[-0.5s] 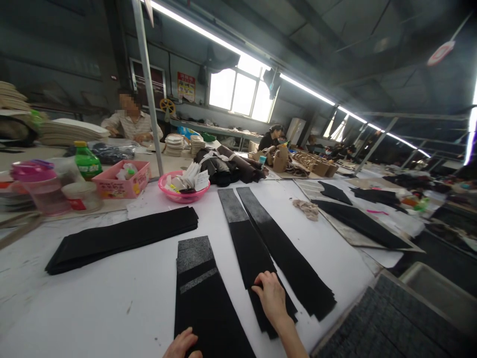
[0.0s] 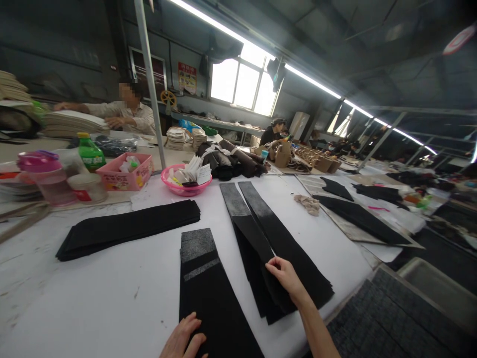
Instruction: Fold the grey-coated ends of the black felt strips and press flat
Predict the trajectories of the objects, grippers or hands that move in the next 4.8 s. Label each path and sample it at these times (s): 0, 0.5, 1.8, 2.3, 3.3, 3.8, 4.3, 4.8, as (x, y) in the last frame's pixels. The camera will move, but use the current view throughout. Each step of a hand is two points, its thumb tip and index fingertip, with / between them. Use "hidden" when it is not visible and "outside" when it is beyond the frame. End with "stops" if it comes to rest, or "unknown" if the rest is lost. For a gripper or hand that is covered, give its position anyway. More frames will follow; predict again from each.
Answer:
black felt strip with grey end: (257, 251) (260, 248) (234, 305) (214, 324) (211, 289) (212, 279) (213, 275) (211, 274)
right hand: (267, 264)/(267, 270) (271, 266)/(271, 272) (257, 356)/outside (228, 288)/(226, 293) (220, 268)/(225, 276) (223, 264)/(228, 276) stops

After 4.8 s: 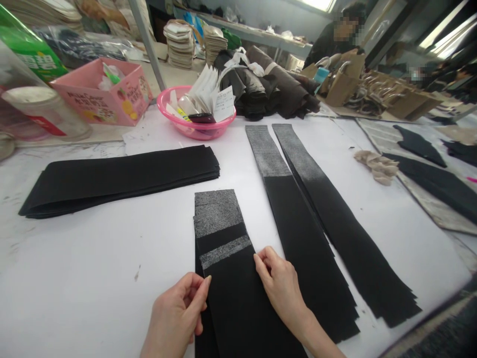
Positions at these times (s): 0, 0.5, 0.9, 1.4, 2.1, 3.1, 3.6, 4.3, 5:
black felt strip with grey end: (246, 318) (249, 326) (244, 347) outside outside outside outside outside outside
black felt strip with narrow grey band: (224, 247) (226, 248) (221, 256) (150, 285) (151, 285) (152, 282) stops
left hand: (213, 278)/(207, 299) (210, 281)/(205, 301) (198, 292)/(195, 310) (120, 345)/outside (115, 342)/outside (109, 338)/outside (112, 337)/outside (121, 335)/(115, 357) (122, 335)/(116, 353)
right hand: (256, 256)/(259, 266) (248, 262)/(259, 264) (242, 268)/(254, 276) (178, 283)/(185, 276) (179, 270)/(190, 279) (176, 269)/(187, 276) (176, 270)/(188, 276) (182, 266)/(191, 272) (181, 266)/(189, 272)

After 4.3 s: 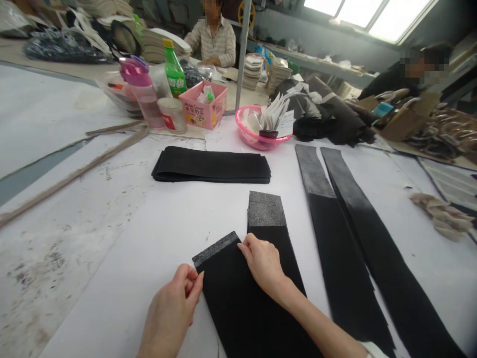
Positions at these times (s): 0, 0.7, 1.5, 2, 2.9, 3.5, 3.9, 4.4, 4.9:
black felt strip with grey end: (250, 313) (249, 316) (256, 325) (257, 341) (254, 346) (253, 350) (256, 352) (256, 349) (260, 355)
left hand: (205, 273)/(198, 286) (204, 273)/(198, 284) (214, 275)/(228, 256) (214, 277)/(226, 257) (199, 270)/(202, 259) (201, 266)/(199, 262) (201, 271)/(202, 263) (195, 276)/(201, 261) (196, 279)/(205, 263)
right hand: (242, 243)/(247, 250) (242, 243)/(247, 250) (241, 243)/(246, 249) (235, 256)/(227, 247) (210, 255)/(208, 248) (208, 256)/(205, 255) (211, 258)/(201, 256) (211, 261)/(203, 258) (212, 262)/(204, 259)

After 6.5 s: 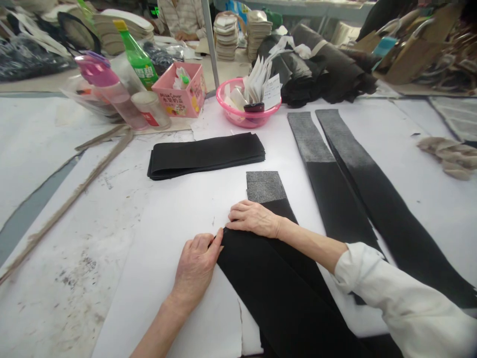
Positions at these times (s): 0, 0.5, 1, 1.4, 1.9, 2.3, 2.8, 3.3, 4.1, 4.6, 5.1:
black felt strip with grey end: (272, 298) (271, 294) (274, 290) (275, 291) (278, 290) (274, 289) (268, 284) (270, 283) (271, 286) (271, 290) (266, 290)
left hand: (219, 247)/(222, 231) (217, 245)/(227, 229) (220, 242)/(231, 227) (222, 240)/(233, 225) (226, 238)/(234, 224) (225, 237)/(236, 222) (223, 237)/(237, 220) (224, 237)/(236, 220) (224, 238)/(234, 222) (216, 245)/(225, 229) (200, 262)/(211, 244)
right hand: (235, 228)/(228, 227) (235, 226)/(229, 226) (237, 224)/(234, 224) (243, 219)/(240, 219) (243, 220)/(239, 220) (244, 219)/(239, 219) (244, 220)/(239, 219) (248, 212)/(238, 214) (240, 220)/(235, 218) (241, 223)/(231, 217) (242, 223)/(231, 217)

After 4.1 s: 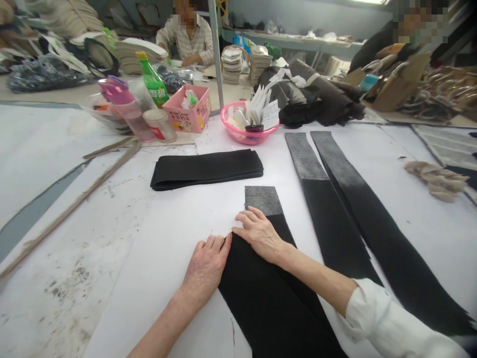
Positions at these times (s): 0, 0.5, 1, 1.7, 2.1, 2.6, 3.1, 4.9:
black felt strip with grey end: (265, 303) (259, 309) (251, 310) (259, 345) (263, 336) (267, 351) outside (205, 159)
left hand: (221, 252)/(231, 236) (212, 259)/(221, 243) (195, 276)/(207, 257) (192, 280)/(203, 259) (207, 270)/(215, 251) (199, 278)/(205, 264) (206, 276)/(210, 276) unknown
right hand: (237, 234)/(232, 232) (238, 237)/(228, 231) (239, 237)/(228, 231) (228, 253)/(215, 243) (230, 254)/(219, 241) (222, 252)/(221, 243) (217, 266)/(223, 257) (246, 141)/(253, 134)

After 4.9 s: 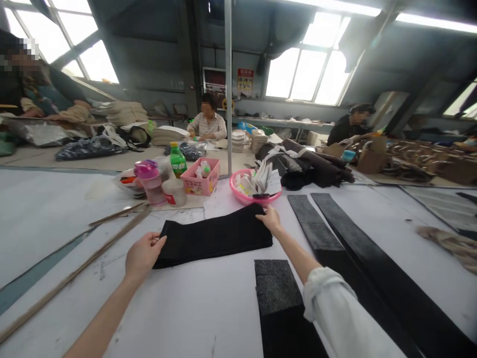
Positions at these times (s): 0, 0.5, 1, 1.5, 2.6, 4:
black felt strip with grey end: (215, 235) (215, 239) (215, 256) stops
black felt strip with grey end: (287, 333) (287, 333) (287, 333) outside outside outside
right hand: (254, 211)/(260, 204) (273, 245)/(272, 236) outside outside outside (378, 336)/(368, 324)

